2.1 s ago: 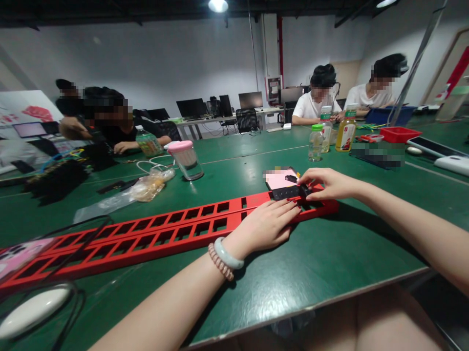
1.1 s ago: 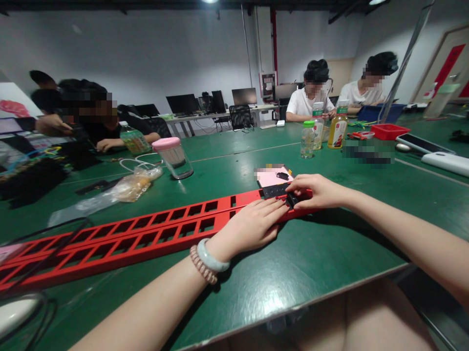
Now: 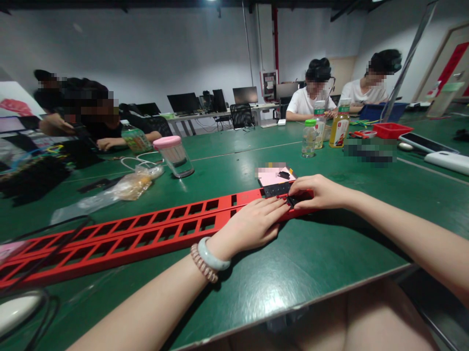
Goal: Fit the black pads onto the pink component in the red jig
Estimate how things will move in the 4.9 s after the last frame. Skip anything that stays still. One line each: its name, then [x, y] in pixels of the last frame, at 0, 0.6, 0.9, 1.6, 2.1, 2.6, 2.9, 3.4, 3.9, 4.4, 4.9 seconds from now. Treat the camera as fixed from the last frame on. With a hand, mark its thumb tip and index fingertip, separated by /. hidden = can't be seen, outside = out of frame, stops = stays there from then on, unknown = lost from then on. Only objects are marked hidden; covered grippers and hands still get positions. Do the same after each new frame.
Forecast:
small black pad: [284, 175] [284, 175] [284, 175] [284, 175] [284, 175] [284, 175] [282, 176] [283, 176] [289, 168] [296, 173] [298, 184]
right hand: [297, 211]/[291, 201] [296, 211]/[291, 202] [297, 211]/[290, 204] [293, 208]/[292, 207] [285, 198]/[287, 200] [287, 172]/[283, 173] [284, 176]/[280, 177] [285, 175]/[282, 178] [292, 175]/[284, 171] [296, 180]/[292, 175] [299, 192]/[296, 188]

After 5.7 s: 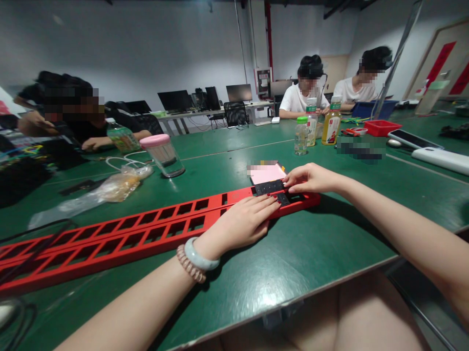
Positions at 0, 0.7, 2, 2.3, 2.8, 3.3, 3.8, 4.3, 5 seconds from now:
small black pad: [288, 188] [289, 194] [288, 199] [287, 199] [287, 199] [283, 198] hidden hidden hidden
row of black pads: [269, 187] [269, 187] [269, 187] [269, 187] [269, 187] [269, 187] [259, 189] [254, 173] [254, 172]
right hand: [290, 192]/[287, 191] [297, 201]/[285, 192] [294, 207]/[290, 197] [294, 208]/[295, 199] [294, 208]/[296, 200] [289, 207]/[289, 202] [254, 193]/[261, 181] [247, 177]/[257, 172] [261, 204]/[271, 191]

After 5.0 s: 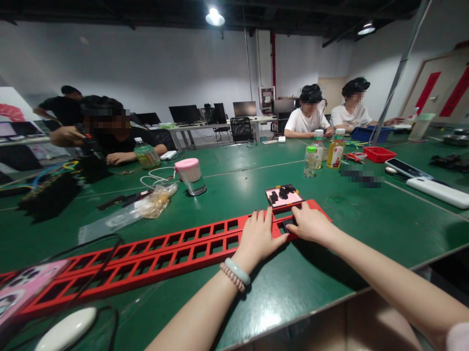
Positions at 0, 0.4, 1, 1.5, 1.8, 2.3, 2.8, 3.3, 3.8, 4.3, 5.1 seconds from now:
small black pad: hidden hidden hidden hidden hidden [291, 191] [297, 190] [289, 197] [284, 207] stops
right hand: [287, 223]/[293, 211] [283, 229]/[288, 215] [278, 195]/[282, 191] [289, 196]/[283, 189] [289, 201]/[283, 192] [289, 200]/[285, 190] [292, 198]/[290, 187] [287, 206]/[284, 194] [285, 213]/[279, 201] [284, 216]/[278, 205] [284, 217]/[277, 207]

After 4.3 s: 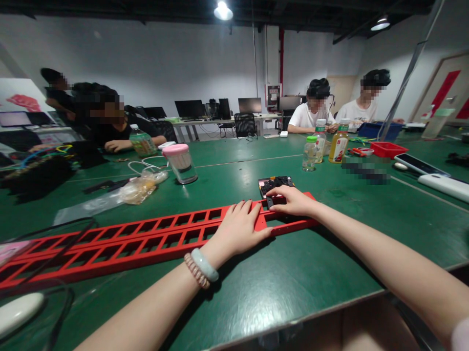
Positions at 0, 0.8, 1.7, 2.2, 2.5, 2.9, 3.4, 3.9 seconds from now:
right hand: [272, 209]/[266, 197] [272, 210]/[265, 199] [271, 211]/[265, 204] [269, 210]/[268, 206] [284, 187]/[281, 187] [282, 191]/[278, 188] [279, 194]/[276, 193] [283, 191]/[279, 192]

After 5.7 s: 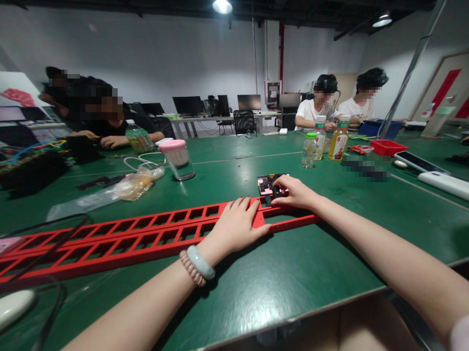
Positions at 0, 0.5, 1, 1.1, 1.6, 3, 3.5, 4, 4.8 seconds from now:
small black pad: [277, 191] [275, 197] [274, 198] [274, 198] [274, 198] [273, 199] [273, 200] [272, 200] [277, 200]
left hand: [270, 228]/[259, 203] [270, 228]/[259, 202] [271, 228]/[259, 201] [271, 228]/[258, 201] [271, 227]/[259, 201] [262, 199]/[254, 203] [262, 196]/[254, 202] stops
right hand: [273, 203]/[274, 191] [273, 208]/[270, 195] [272, 207]/[270, 196] [272, 207]/[270, 197] [272, 207]/[269, 197] [272, 198]/[269, 201] [271, 200]/[267, 198] [272, 197]/[267, 191] [277, 190]/[270, 187]

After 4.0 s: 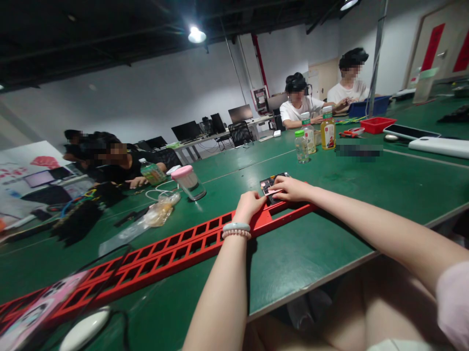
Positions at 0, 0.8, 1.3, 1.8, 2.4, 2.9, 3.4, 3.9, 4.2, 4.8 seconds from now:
small black pad: hidden hidden [279, 179] [284, 177] [282, 183] [282, 190] stops
right hand: [274, 195]/[269, 191] [278, 188]/[272, 187] [281, 185]/[276, 183] [282, 183]/[277, 178] [283, 189]/[279, 180] [283, 198]/[278, 189] [284, 201]/[278, 191] stops

